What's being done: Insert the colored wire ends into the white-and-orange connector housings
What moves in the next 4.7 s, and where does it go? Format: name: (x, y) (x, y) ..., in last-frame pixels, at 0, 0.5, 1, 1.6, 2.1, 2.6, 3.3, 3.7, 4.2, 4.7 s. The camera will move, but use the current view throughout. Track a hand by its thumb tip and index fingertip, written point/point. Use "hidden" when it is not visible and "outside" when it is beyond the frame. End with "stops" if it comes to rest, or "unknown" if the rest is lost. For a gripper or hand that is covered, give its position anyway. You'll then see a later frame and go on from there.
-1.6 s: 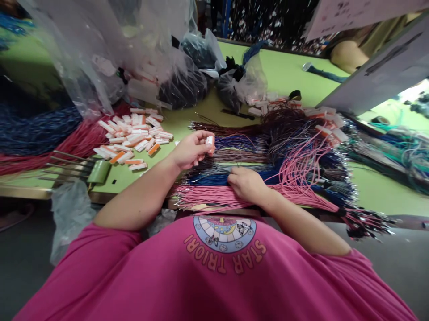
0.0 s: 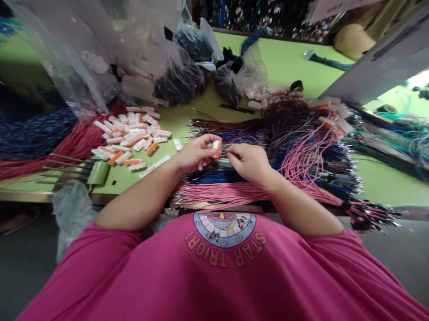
white-and-orange connector housing: (217, 148) (215, 147) (216, 148) (210, 140) (213, 143) (213, 145) (211, 144) (211, 144) (213, 143) (215, 146)
pink wire: hidden hidden hidden hidden (236, 186) (199, 188) (206, 193) (222, 184) (214, 159) (227, 157)
left hand: (223, 153)/(219, 141) (221, 153)/(218, 141) (226, 155)/(219, 143) (215, 144)/(213, 134) (216, 148)/(216, 137) (216, 150)/(216, 138) (212, 150)/(215, 139) (213, 151)/(216, 140) (218, 149)/(216, 136) (221, 152)/(219, 138)
right hand: (230, 153)/(226, 155) (229, 153)/(229, 159) (227, 151)/(226, 160) (227, 176)/(222, 175) (238, 187)/(238, 194) (204, 194)/(203, 197) (199, 208)/(209, 201) (223, 190)/(218, 192) (209, 161)/(204, 165) (227, 157)/(227, 162)

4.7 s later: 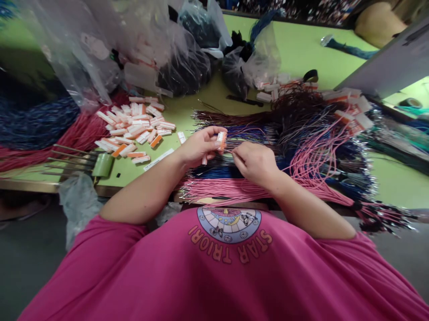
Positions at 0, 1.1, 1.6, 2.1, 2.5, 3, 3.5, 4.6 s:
white-and-orange connector housing: (221, 140) (272, 112) (351, 104) hidden hidden hidden hidden hidden
white-and-orange connector housing: (204, 160) (206, 159) (208, 154) (210, 142) (215, 144) (215, 135) stops
pink wire: (233, 152) (283, 160) (324, 142) hidden hidden hidden hidden hidden
dark brown wire: hidden hidden hidden hidden (230, 105) (250, 90) (228, 127) (226, 130)
left hand: (228, 147)/(226, 132) (223, 151)/(224, 133) (216, 150)/(220, 132) (210, 146)/(213, 122) (224, 139)/(217, 130) (220, 138)/(218, 125) (223, 139)/(216, 128) (222, 141)/(217, 130)
right hand: (233, 152)/(233, 158) (278, 121)/(272, 126) (355, 124)/(348, 122) (333, 59)/(319, 55) (232, 114)/(229, 113) (235, 108)/(236, 103) (227, 130)/(218, 132) (225, 130)/(223, 136)

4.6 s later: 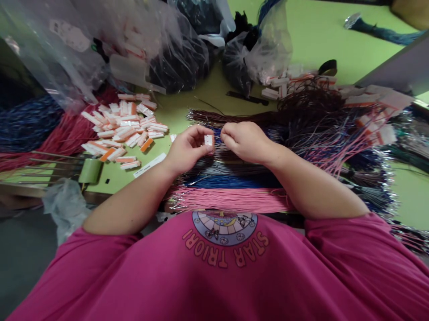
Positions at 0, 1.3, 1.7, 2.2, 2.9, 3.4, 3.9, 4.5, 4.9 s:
white-and-orange connector housing: (209, 143) (197, 126) (196, 126) (197, 125) (211, 142) (211, 145) (209, 140) (203, 132) (201, 130)
violet-blue wire: hidden (240, 131) (240, 130) (260, 134) (223, 136) (219, 140) (223, 134) hidden hidden
light brown wire: hidden hidden hidden hidden hidden hidden hidden (237, 145) (233, 153)
left hand: (217, 148)/(211, 136) (203, 130)/(194, 117) (203, 129)/(194, 117) (202, 128)/(193, 116) (216, 148)/(211, 132) (219, 152)/(213, 138) (215, 145)/(208, 131) (205, 135)/(203, 123) (204, 135)/(201, 121)
right hand: (220, 135)/(220, 141) (245, 131)/(239, 131) (243, 131)/(236, 130) (261, 134)/(258, 140) (226, 137)/(221, 142) (220, 141)/(218, 142) (226, 134)/(221, 137) (243, 146)/(239, 148) (244, 155)/(238, 158)

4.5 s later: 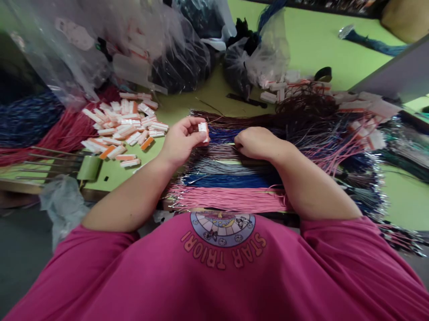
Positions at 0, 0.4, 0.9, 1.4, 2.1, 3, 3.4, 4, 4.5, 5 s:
white-and-orange connector housing: (203, 132) (201, 130) (201, 129) (211, 141) (211, 141) (211, 147) (203, 130) (205, 133) (213, 148) (213, 150)
light brown wire: (236, 145) (232, 153) (254, 142) (214, 164) (225, 142) (218, 145) hidden hidden hidden hidden
gray wire: hidden hidden hidden hidden hidden hidden hidden (251, 163) (213, 173) (230, 151)
left hand: (206, 135)/(204, 123) (204, 134)/(201, 121) (204, 133)/(201, 121) (217, 149)/(212, 133) (219, 148)/(211, 134) (221, 154)/(212, 140) (206, 134)/(203, 122) (208, 139)/(206, 125) (216, 158)/(215, 138) (219, 158)/(216, 139)
right hand: (242, 147)/(238, 149) (243, 155)/(237, 158) (259, 139)/(256, 147) (216, 166)/(211, 173) (227, 142)/(225, 148) (218, 144)/(218, 150) (230, 154)/(231, 157) (256, 164)/(257, 168) (215, 173)/(212, 177) (232, 154)/(224, 153)

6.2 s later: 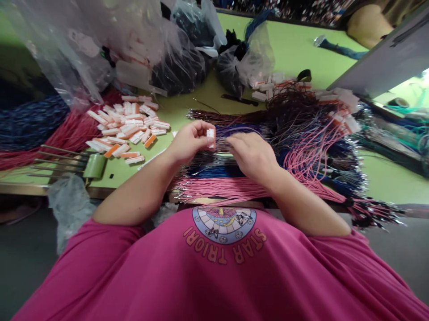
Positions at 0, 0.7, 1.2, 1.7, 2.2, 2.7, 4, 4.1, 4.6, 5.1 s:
blue wire: hidden (232, 172) (219, 186) (229, 144) (230, 145) (226, 146) hidden hidden hidden hidden
pink wire: hidden hidden hidden hidden hidden hidden (240, 186) (244, 184) (254, 179) (187, 189)
left hand: (217, 142)/(213, 130) (214, 139)/(211, 126) (216, 144)/(214, 130) (219, 147)/(216, 131) (220, 148)/(217, 134) (221, 148)/(217, 138) (215, 141)/(212, 130) (216, 142)/(213, 131) (216, 144)/(213, 132) (218, 146)/(216, 133)
right hand: (232, 148)/(226, 147) (235, 173)/(232, 175) (227, 196)/(219, 197) (231, 145)/(225, 147) (231, 145)/(230, 152) (229, 148)/(225, 150) (241, 187)/(239, 193) (248, 185)/(245, 192) (259, 179)/(260, 182) (191, 194)/(182, 196)

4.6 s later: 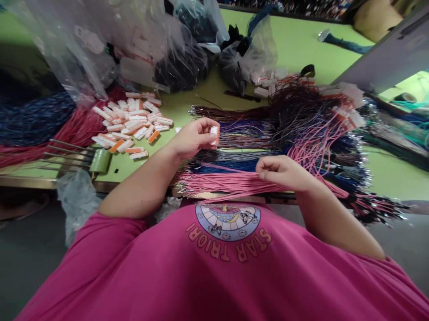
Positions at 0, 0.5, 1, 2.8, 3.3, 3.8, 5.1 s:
white-and-orange connector housing: (214, 135) (216, 136) (217, 136) (362, 77) (355, 122) hidden hidden
white-and-orange connector housing: (178, 130) (178, 130) (178, 130) (178, 130) (178, 130) (177, 133) (219, 122)
pink wire: (256, 174) (190, 183) (228, 150) (324, 137) (322, 147) hidden hidden
left hand: (219, 139)/(216, 127) (221, 141)/(218, 128) (223, 142)/(220, 128) (232, 186)/(241, 165) (214, 155)/(223, 145) (180, 140)/(182, 133) (221, 127)/(220, 118)
right hand: (261, 173)/(262, 176) (194, 188)/(185, 190) (230, 151)/(229, 156) (360, 83)/(353, 103) (354, 128)/(358, 126) (375, 94)/(379, 112) (247, 93)/(247, 95)

